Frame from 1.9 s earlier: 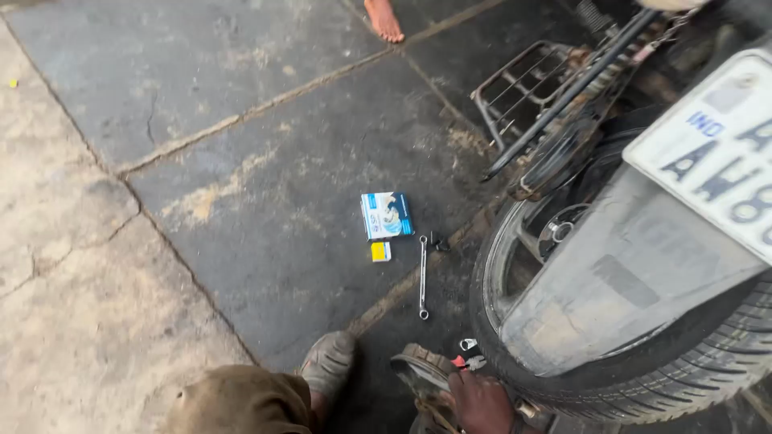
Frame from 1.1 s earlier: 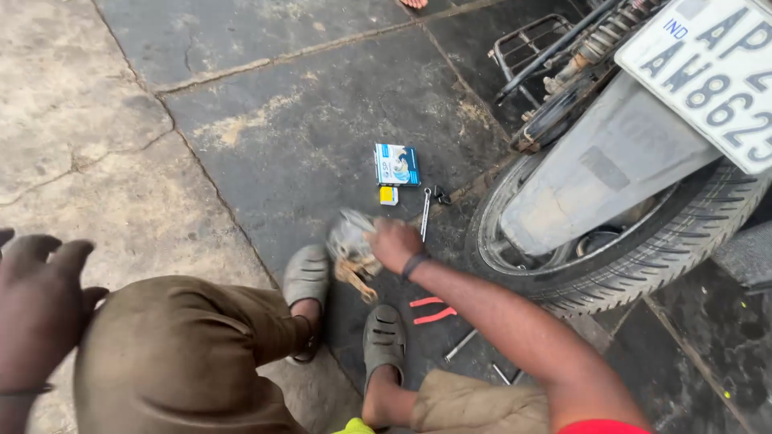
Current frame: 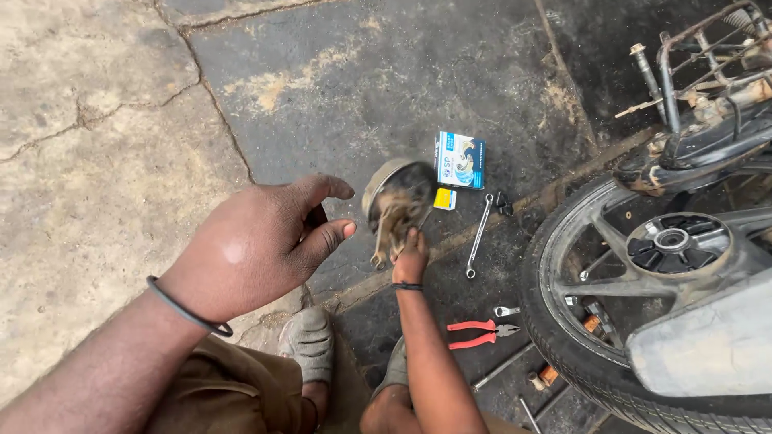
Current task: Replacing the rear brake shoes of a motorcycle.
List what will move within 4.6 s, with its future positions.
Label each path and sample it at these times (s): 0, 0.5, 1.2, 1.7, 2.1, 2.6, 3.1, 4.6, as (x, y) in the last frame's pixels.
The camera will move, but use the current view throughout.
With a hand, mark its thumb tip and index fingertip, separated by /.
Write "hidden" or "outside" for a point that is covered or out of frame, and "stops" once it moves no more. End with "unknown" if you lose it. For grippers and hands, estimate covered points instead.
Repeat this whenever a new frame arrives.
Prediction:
round metal brake backing plate with lever: (399, 199) (382, 215) (365, 226) (365, 245) (366, 250) (360, 259) (354, 277) (333, 269)
curved worn brake shoe: hidden hidden (344, 216) (347, 240) (346, 245) (340, 251) (351, 253) (386, 273)
curved worn brake shoe: hidden hidden (381, 221) (388, 232) (383, 234) (374, 241) (369, 255) (429, 267)
left hand: (356, 228)/(346, 189) (345, 231)/(338, 197) (274, 222)/(276, 215) (360, 292)/(327, 263) (345, 275)/(333, 258) (330, 270)/(326, 263) (327, 260)/(323, 269) (433, 255)/(418, 219)
right hand: (410, 230)/(403, 236) (398, 246)/(392, 250) (373, 253)/(372, 259) (363, 275)/(371, 255) (354, 268)/(367, 259) (338, 275)/(354, 265) (350, 260)/(355, 276) (451, 255)/(439, 229)

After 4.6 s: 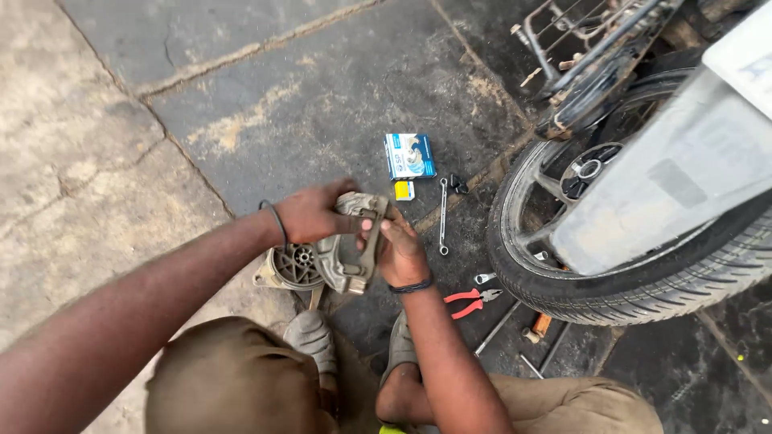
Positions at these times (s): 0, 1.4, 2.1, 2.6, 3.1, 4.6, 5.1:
curved worn brake shoe: (337, 251) (373, 216) (374, 256) (366, 273) (338, 226) (296, 187) (296, 187)
curved worn brake shoe: (372, 239) (468, 237) (389, 295) (397, 243) (374, 271) (387, 236) (312, 168)
left hand: (369, 224)/(355, 203) (377, 198)/(371, 199) (378, 203)/(381, 224) (395, 217)/(380, 233) (320, 194)/(323, 206) (334, 222)/(331, 228) (323, 224)/(322, 220)
right hand: (386, 223)/(374, 207) (463, 237)/(463, 215) (395, 239)/(395, 221) (389, 241)/(396, 239) (384, 282)/(392, 275) (394, 246)/(392, 248) (341, 214)/(333, 218)

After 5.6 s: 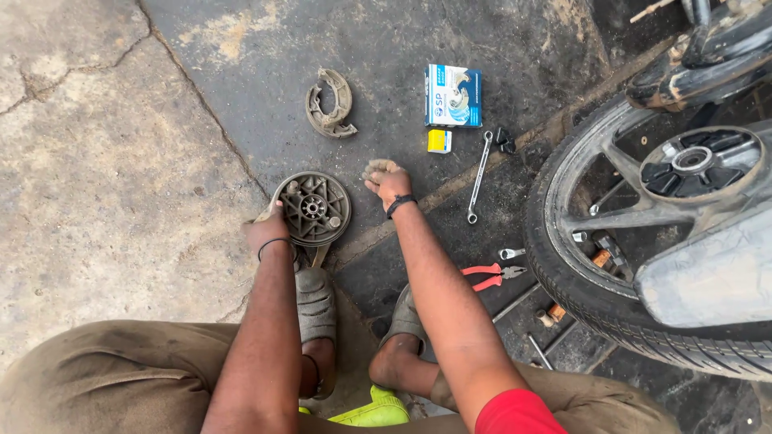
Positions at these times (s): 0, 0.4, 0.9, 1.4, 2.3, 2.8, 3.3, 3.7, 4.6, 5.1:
round metal brake backing plate with lever: (311, 209) (319, 196) (360, 189) stops
left hand: (282, 203)/(251, 218) (294, 191)/(274, 194) (290, 188)/(294, 182) (223, 196)/(202, 189) (403, 153)/(408, 168) (579, 360)/(608, 300) (423, 211)/(416, 190) (348, 200)/(345, 190) (279, 144)/(275, 137) (196, 95)/(178, 100)
right hand: (373, 174)/(370, 162) (373, 165)/(371, 158) (312, 191)/(312, 183) (400, 237)/(403, 233) (473, 238)/(483, 210) (547, 259)/(503, 227) (679, 409)/(667, 389) (506, 327)/(517, 322) (484, 304)/(499, 291) (558, 355)/(565, 347)

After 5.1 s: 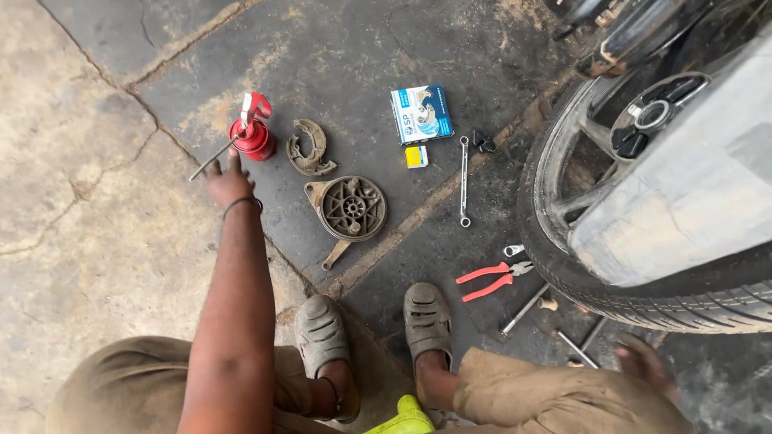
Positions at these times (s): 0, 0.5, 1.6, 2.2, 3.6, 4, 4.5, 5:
round metal brake backing plate with lever: (352, 209) (352, 209) (369, 201) (349, 195) (384, 147) (369, 175) (348, 194) (332, 186)
red oil can with long spout: (253, 137) (310, 171) (448, 229) (448, 229) (448, 229) (448, 229) (449, 215) (436, 243)
left hand: (233, 149)/(223, 156) (280, 122)/(285, 122) (337, 208)/(342, 212) (344, 213)/(344, 223) (206, 200)/(212, 186) (269, 182)/(259, 188) (331, 184)/(336, 185) (305, 178)/(312, 184)
right hand: (617, 350)/(625, 341) (453, 322)/(476, 266) (390, 237)/(383, 222) (368, 230)/(387, 168) (370, 184)/(396, 169) (387, 215)/(395, 208) (430, 232)/(451, 226) (448, 243)/(435, 251)

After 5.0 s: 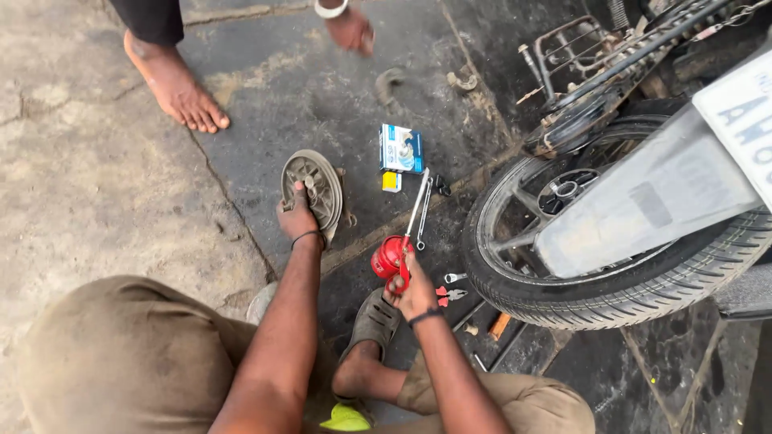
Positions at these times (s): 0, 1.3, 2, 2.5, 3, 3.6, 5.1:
red oil can with long spout: (393, 259) (341, 284) stops
left hand: (297, 181)/(293, 190) (304, 186)/(309, 197) stops
right hand: (411, 256)/(397, 263) (359, 295)/(346, 301) stops

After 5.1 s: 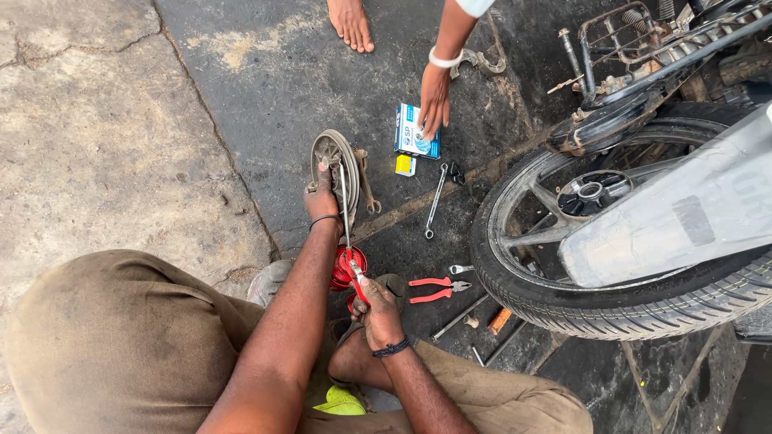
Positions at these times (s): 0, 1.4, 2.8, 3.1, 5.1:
round metal brake backing plate with lever: (335, 177) (417, 181) (424, 197) (424, 237) (403, 220)
red oil can with long spout: (347, 266) (359, 202) stops
left hand: (322, 165)/(324, 176) (405, 172)/(407, 190) (411, 186)/(408, 205) (413, 224)/(404, 244) (395, 203)/(395, 206)
right hand: (367, 280)/(351, 285) (488, 172)/(503, 157) (484, 245)/(474, 233) (479, 222)/(488, 212) (418, 231)/(423, 226)

